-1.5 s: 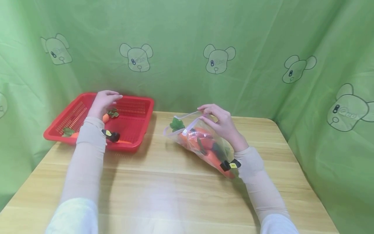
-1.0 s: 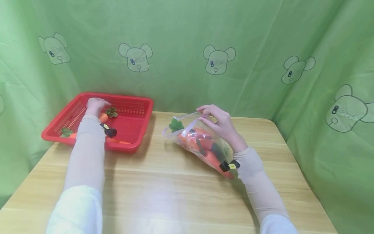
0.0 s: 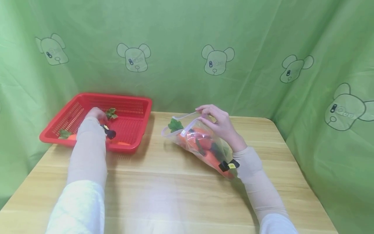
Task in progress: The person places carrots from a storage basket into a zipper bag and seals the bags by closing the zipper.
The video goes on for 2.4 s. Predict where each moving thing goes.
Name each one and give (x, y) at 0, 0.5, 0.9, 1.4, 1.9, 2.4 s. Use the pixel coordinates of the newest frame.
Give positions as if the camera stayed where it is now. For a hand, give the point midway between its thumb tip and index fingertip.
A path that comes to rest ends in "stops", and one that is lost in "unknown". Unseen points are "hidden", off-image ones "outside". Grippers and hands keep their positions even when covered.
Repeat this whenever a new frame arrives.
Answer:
orange carrot with green leaves: (103, 119) (104, 116) (102, 113) (100, 110) (104, 104) (112, 99)
left hand: (117, 122) (121, 113) (120, 108) (116, 99) (118, 91) (124, 85)

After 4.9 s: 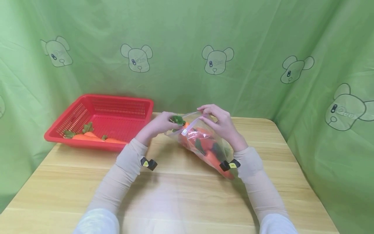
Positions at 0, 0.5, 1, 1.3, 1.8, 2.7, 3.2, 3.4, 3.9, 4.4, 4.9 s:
orange carrot with green leaves: (192, 131) (197, 135) stops
orange carrot with green leaves: (115, 141) (115, 141) (115, 141) (115, 141) (115, 141) (120, 141) (121, 140) (126, 136) (124, 120) (123, 112) (122, 104)
left hand: (192, 125) (192, 127) (179, 120) (167, 116) (148, 120) (133, 140) (134, 140) (134, 137) (135, 123) (134, 113) (132, 104)

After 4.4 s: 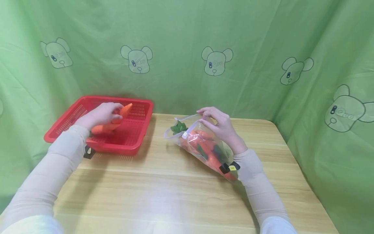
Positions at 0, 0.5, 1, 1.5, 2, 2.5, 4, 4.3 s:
orange carrot with green leaves: (122, 113) (121, 105) (122, 96) (132, 92) (144, 90) (157, 96) (184, 119) (185, 118)
left hand: (133, 114) (132, 105) (134, 96) (143, 93) (155, 93) (168, 95) (185, 115) (181, 111)

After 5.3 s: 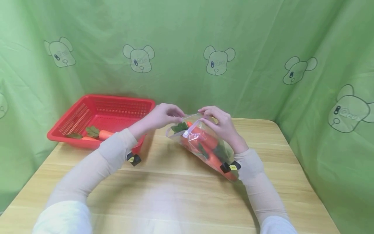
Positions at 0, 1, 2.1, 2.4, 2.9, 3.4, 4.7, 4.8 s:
orange carrot with green leaves: (108, 135) (108, 135) (108, 135) (108, 135) (108, 135) (108, 135) (116, 135) (117, 134)
left hand: (192, 119) (151, 109) (128, 115) (126, 115) (126, 109) (126, 116) (118, 135) (119, 134)

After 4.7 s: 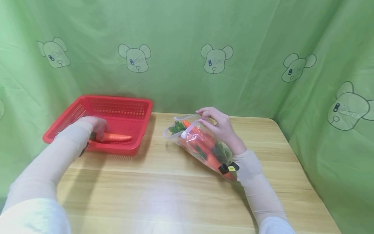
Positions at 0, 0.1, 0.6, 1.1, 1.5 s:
orange carrot with green leaves: (112, 137) (113, 135) (119, 115) (121, 103) (121, 94)
left hand: (115, 136) (116, 135) (124, 117) (125, 106) (125, 98)

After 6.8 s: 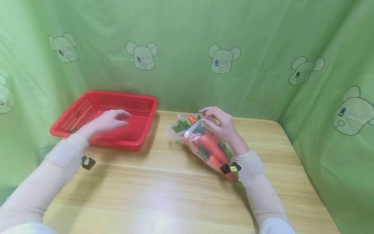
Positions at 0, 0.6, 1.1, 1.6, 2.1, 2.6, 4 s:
clear zipper bag: (206, 145) (207, 145) (205, 137) (204, 128) (211, 137) (211, 142) (212, 143)
orange carrot with green leaves: hidden hidden (97, 136) (98, 137) (102, 136) (105, 130) (118, 108)
left hand: (140, 120) (117, 127) (108, 133) (106, 135) (107, 135) (110, 131) (126, 109)
right hand: (212, 120) (213, 120) (219, 108) (228, 99) (226, 109) (219, 114) (218, 116)

